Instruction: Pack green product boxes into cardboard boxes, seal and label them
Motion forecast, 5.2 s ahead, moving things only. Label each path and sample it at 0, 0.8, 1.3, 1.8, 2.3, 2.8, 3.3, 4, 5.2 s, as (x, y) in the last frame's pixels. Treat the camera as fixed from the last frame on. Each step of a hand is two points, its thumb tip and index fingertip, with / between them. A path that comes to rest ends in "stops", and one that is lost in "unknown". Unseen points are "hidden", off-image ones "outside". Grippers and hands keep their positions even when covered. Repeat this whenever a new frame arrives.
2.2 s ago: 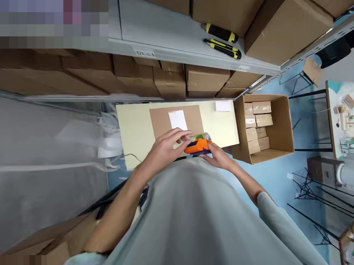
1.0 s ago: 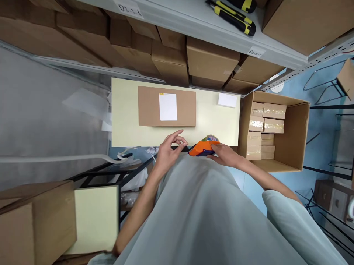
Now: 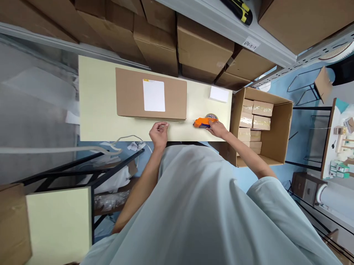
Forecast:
orange and blue tape dispenser: (205, 122) (201, 119) (196, 127) (188, 132) (200, 134) (208, 124) (182, 130) (197, 135) (186, 129)
flat cardboard box with white label: (152, 95) (152, 95) (156, 89) (161, 91) (163, 93) (172, 107) (155, 105) (154, 108) (145, 108)
left hand: (167, 124)/(166, 125) (161, 116)/(158, 115) (167, 112)/(161, 112) (191, 100)/(187, 90) (192, 103)/(189, 98) (195, 124)/(195, 119) (180, 100)/(173, 85) (183, 98)/(182, 94) (181, 97)/(167, 83)
right hand: (207, 128)/(209, 124) (202, 126)/(205, 122) (199, 133)/(198, 130) (190, 140)/(189, 135) (204, 141)/(203, 137) (212, 128)/(211, 125) (190, 133)/(186, 129) (203, 139)/(200, 135) (188, 136)/(189, 132)

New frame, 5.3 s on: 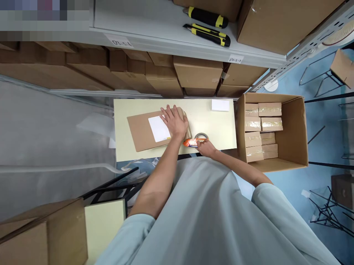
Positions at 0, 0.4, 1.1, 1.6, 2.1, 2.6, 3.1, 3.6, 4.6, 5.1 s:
orange and blue tape dispenser: (195, 141) (208, 144) (205, 134) (227, 139) (205, 124) (200, 104) (132, 3) (137, 6) (140, 9) (140, 9)
flat cardboard box with white label: (158, 129) (161, 130) (165, 131) (162, 130) (163, 131) (159, 131) (156, 134) (156, 134) (169, 134) (168, 131)
left hand: (185, 115)/(175, 105) (185, 117)/(178, 107) (193, 131)/(193, 120) (191, 135)/(193, 125) (191, 135)/(193, 124) (191, 128)/(189, 114) (149, 55)/(134, 15) (148, 78)/(144, 57) (154, 131)/(148, 129) (154, 130)/(150, 128)
right hand: (198, 148)/(199, 143) (209, 150)/(212, 146) (207, 140)/(208, 134) (227, 145)/(230, 142) (204, 130)/(208, 126) (198, 111)/(206, 106) (145, 29)/(149, 24) (144, 14)/(149, 8) (193, 128)/(191, 128) (196, 124)/(190, 123)

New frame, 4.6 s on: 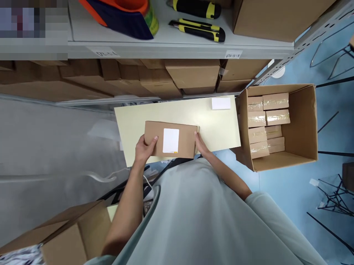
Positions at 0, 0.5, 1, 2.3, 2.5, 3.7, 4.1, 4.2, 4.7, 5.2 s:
flat cardboard box with white label: (171, 140) (170, 137) (167, 139) (162, 139) (161, 137) (315, 149) (301, 141) (300, 140) (299, 132) (305, 133)
left hand: (157, 138)/(151, 134) (156, 136)/(153, 134) (153, 125)/(148, 120) (145, 147)/(150, 144) (140, 144)/(148, 139) (284, 145)/(279, 138) unknown
right hand: (195, 131)/(193, 130) (198, 128)/(191, 125) (193, 110)/(189, 116) (187, 145)/(191, 139) (192, 144)/(196, 136) (324, 158)/(321, 152) (322, 144)/(318, 140) (320, 143)/(315, 139) (307, 132)/(308, 128) (268, 134)/(260, 131)

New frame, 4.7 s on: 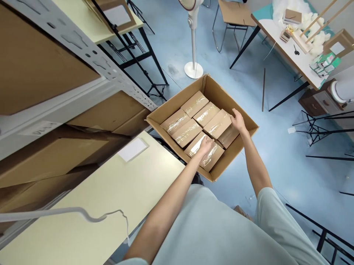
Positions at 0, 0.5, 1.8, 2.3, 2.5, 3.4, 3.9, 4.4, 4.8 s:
left hand: (215, 139)/(211, 135) (149, 181)/(153, 182) outside outside outside outside outside outside (264, 247)/(262, 244)
right hand: (230, 115)/(231, 109) (179, 157)/(178, 155) unknown

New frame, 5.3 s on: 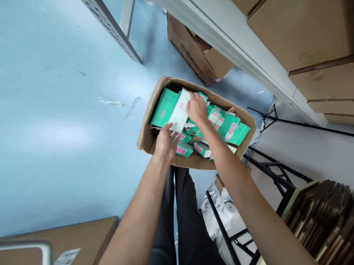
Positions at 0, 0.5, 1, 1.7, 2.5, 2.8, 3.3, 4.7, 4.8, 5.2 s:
green product box with pink picture: (180, 111) (181, 167) (227, 222) outside outside outside outside outside outside outside
left hand: (172, 124)/(171, 125) (170, 188)/(173, 186) outside outside outside outside outside outside outside outside
right hand: (191, 103)/(189, 94) (197, 164)/(199, 153) outside unknown

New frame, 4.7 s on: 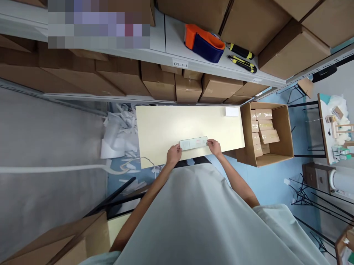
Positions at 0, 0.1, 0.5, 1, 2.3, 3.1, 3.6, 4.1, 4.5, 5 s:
green product box with pink picture: (193, 144) (192, 143) (193, 142) (197, 131) (202, 126) (196, 123) (199, 129) (198, 130) (196, 129) (197, 131)
left hand: (180, 149)/(182, 145) (180, 148)/(181, 143) (184, 149)/(184, 138) (193, 144)/(188, 139) (194, 141)/(188, 145) (199, 141)/(185, 128) (198, 149)/(190, 134) (200, 147)/(187, 132) (201, 144)/(186, 131) (197, 149)/(187, 134)
right hand: (208, 143)/(206, 142) (207, 143)/(205, 142) (202, 142)/(204, 140) (204, 127)/(202, 125) (205, 120)/(201, 114) (201, 119)/(200, 111) (202, 122)/(202, 108) (200, 122)/(204, 111) (199, 122)/(204, 110) (203, 124)/(202, 110)

